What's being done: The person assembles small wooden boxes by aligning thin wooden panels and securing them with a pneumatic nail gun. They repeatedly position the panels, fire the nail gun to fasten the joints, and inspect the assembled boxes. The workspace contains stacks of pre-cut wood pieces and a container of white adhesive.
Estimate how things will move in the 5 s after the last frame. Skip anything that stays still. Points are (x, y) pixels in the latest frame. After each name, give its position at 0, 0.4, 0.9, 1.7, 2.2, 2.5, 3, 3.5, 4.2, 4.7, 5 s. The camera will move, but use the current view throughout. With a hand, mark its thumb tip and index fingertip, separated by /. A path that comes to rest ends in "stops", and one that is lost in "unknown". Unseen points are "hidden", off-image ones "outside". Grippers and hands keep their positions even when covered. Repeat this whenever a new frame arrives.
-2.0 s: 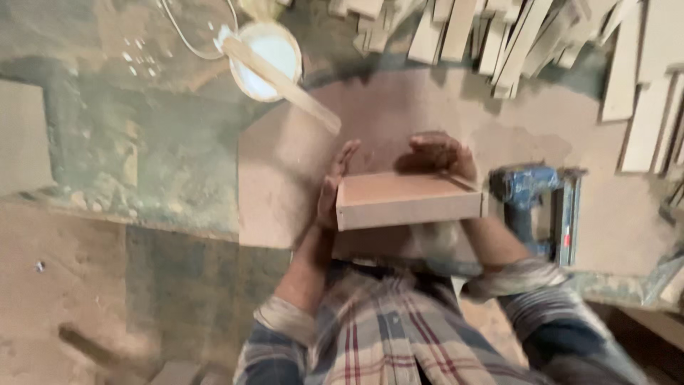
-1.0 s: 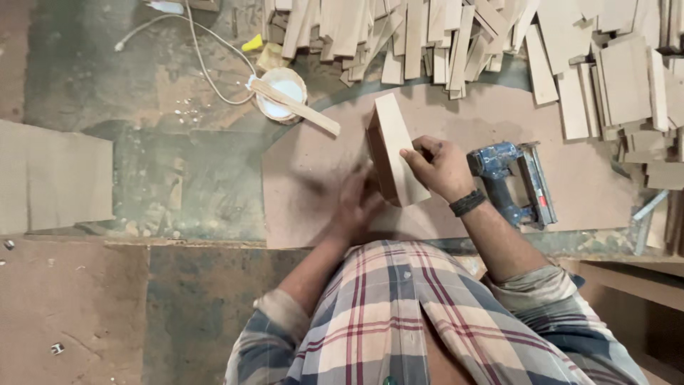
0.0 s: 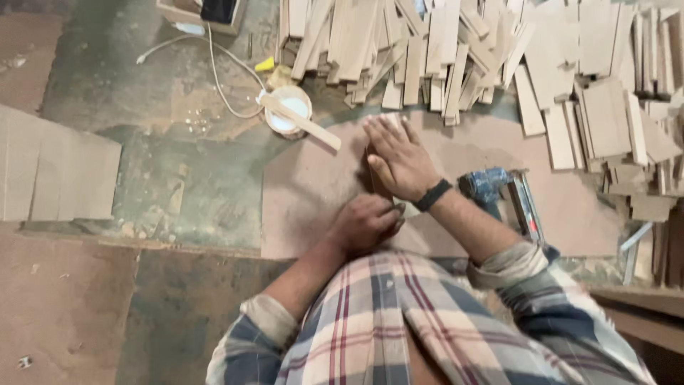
blue pneumatic nail gun: (500, 201) (500, 201) (500, 201) (500, 201) (500, 201) (497, 205) (482, 249) (495, 258) (478, 249) (483, 248) (485, 247)
left hand: (401, 222)/(400, 214) (400, 222)/(400, 208) (398, 222)/(398, 209) (397, 224)/(397, 207) (414, 222)/(396, 209) (409, 218)/(396, 211) (395, 222)/(398, 210) (401, 236)/(403, 195) (403, 222)/(408, 192) stops
right hand: (363, 152)/(362, 112) (420, 220)/(416, 198) (420, 217)/(415, 208) (422, 220)/(413, 205) (456, 207)/(469, 181) (474, 220)/(509, 187) (480, 236)/(478, 244) (509, 260)/(499, 283) (480, 246)/(481, 279) (486, 244)/(485, 277) (488, 243)/(488, 278)

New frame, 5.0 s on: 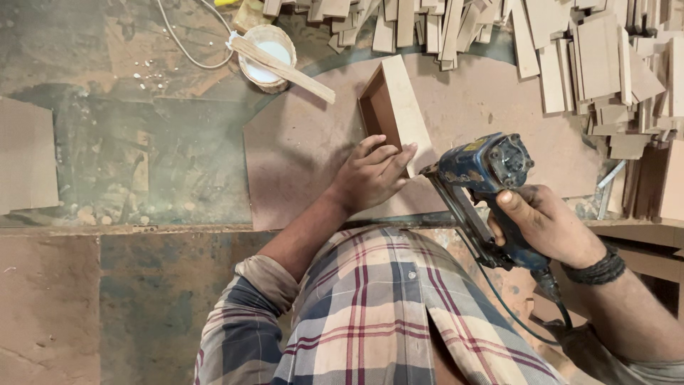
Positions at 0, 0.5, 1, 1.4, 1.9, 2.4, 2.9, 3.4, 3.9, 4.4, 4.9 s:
shallow wooden box: (395, 118) (397, 116) (388, 118) (385, 113) (389, 111) (403, 122) (412, 123) stops
blue pneumatic nail gun: (488, 197) (503, 193) (495, 164) (492, 164) (492, 164) (492, 164) (492, 164) (492, 164) (492, 164) (492, 168) (498, 207)
left hand: (408, 176)/(415, 145) (405, 175)/(414, 148) (410, 176)/(408, 153) (405, 167)/(393, 158) (373, 165)/(339, 122) (395, 143)/(390, 132) (422, 184)/(426, 172) (418, 183)/(419, 178) (426, 187)/(421, 173) (420, 181)/(422, 173) (419, 181)/(423, 172)
right hand: (501, 194)/(497, 228) (520, 192)/(509, 218) (461, 160)/(479, 147) (387, 144)/(376, 131) (428, 143)/(429, 117) (418, 188)/(417, 139) (442, 183)/(430, 152) (443, 180)/(431, 158) (443, 175)/(441, 156) (466, 172)/(504, 142) (506, 195)/(493, 202)

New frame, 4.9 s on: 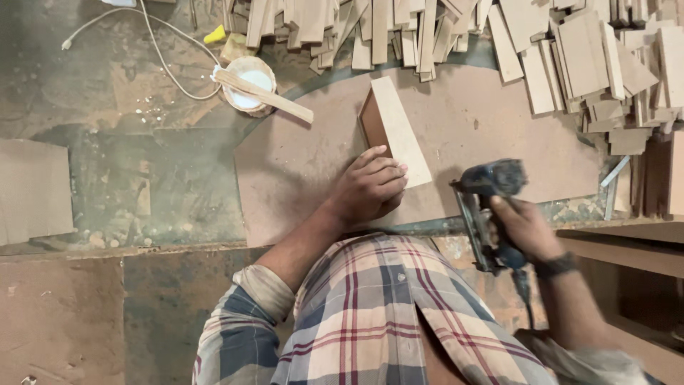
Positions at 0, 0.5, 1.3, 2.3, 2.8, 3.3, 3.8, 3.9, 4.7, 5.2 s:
blue pneumatic nail gun: (492, 212) (479, 215) (482, 210) (492, 208) (501, 208) (498, 208) (495, 205) (496, 205) (497, 203) (517, 193)
left hand: (400, 191)/(403, 182) (406, 188)/(412, 171) (409, 187)/(414, 163) (408, 188)/(411, 181) (421, 187)/(416, 183) (424, 182)/(426, 171) (428, 182)/(428, 174) (428, 182)/(428, 174) (426, 182)/(436, 159) (427, 180)/(435, 157)
right hand: (496, 199)/(485, 207) (486, 217)/(487, 240) (488, 211)/(491, 240) (501, 208)/(501, 237) (516, 204)/(501, 213) (509, 207)/(501, 227) (509, 208)/(503, 231) (508, 208)/(504, 233) (514, 205)/(500, 219) (535, 193)/(514, 197)

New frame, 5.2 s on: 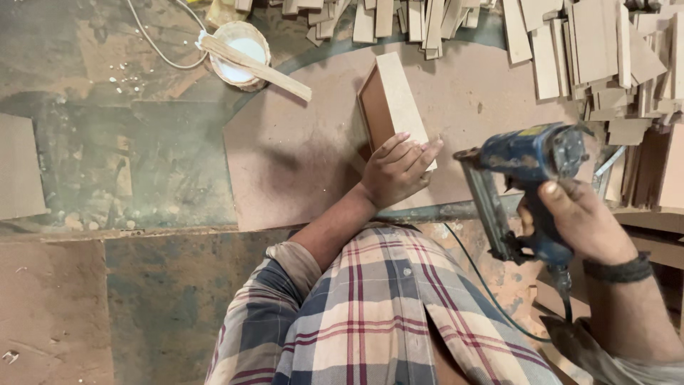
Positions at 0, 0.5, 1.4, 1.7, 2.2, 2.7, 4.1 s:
shallow wooden box: (394, 113) (361, 123) (416, 116) (437, 117) (456, 114) (409, 125) (416, 121)
blue pneumatic nail gun: (526, 186) (493, 151) (497, 157) stops
left hand: (430, 166)/(440, 143) (384, 158)/(350, 124) (353, 147)/(355, 139) (380, 162)/(379, 153) (390, 173)/(379, 143) (372, 173)/(362, 158) (389, 176)/(389, 165)
right hand: (540, 185)/(517, 187) (441, 143)/(467, 118) (492, 135)/(499, 114) (530, 117)/(531, 94) (537, 108)/(541, 89) (438, 110)/(431, 109) (416, 184)/(417, 169)

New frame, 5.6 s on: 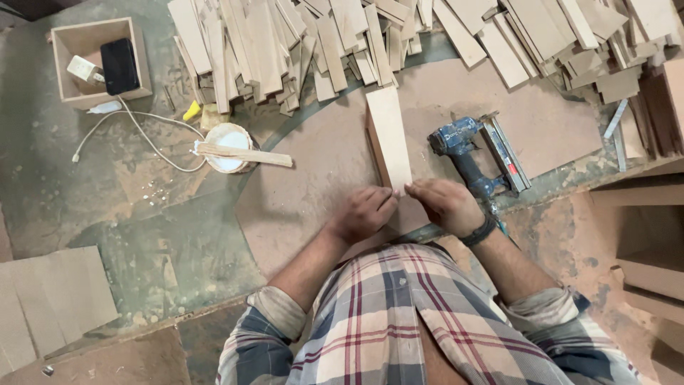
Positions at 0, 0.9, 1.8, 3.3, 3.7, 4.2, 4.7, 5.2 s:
blue pneumatic nail gun: (479, 153) (479, 153) (479, 153) (498, 198) (475, 204) stops
left hand: (394, 203)/(396, 195) (395, 191)/(399, 186) (390, 188)/(397, 182) (404, 190)/(410, 167) (409, 190)/(412, 162) stops
right hand: (421, 197)/(408, 186) (415, 189)/(409, 178) (419, 188)/(412, 179) (514, 188)/(497, 203) (496, 194)/(488, 219) (493, 196)/(486, 223) (491, 196)/(489, 227) (494, 198)/(494, 227)

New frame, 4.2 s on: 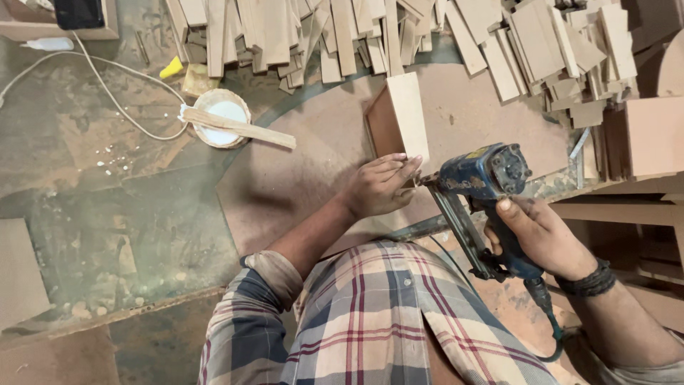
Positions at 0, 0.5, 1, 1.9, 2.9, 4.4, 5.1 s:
blue pneumatic nail gun: (484, 205) (483, 206) (483, 207) (493, 207) (496, 200) (467, 208) (488, 197)
left hand: (413, 186)/(421, 156) (414, 189)/(421, 156) (413, 189)/(421, 157) (426, 182)/(428, 172) (416, 187)/(421, 179) (414, 185)/(420, 177) (413, 185)/(425, 163)
right hand: (500, 201)/(487, 225) (499, 201)/(490, 230) (499, 203)/(491, 230) (508, 202)/(491, 224) (514, 195)/(497, 214) (469, 193)/(463, 214) (504, 191)/(487, 208)

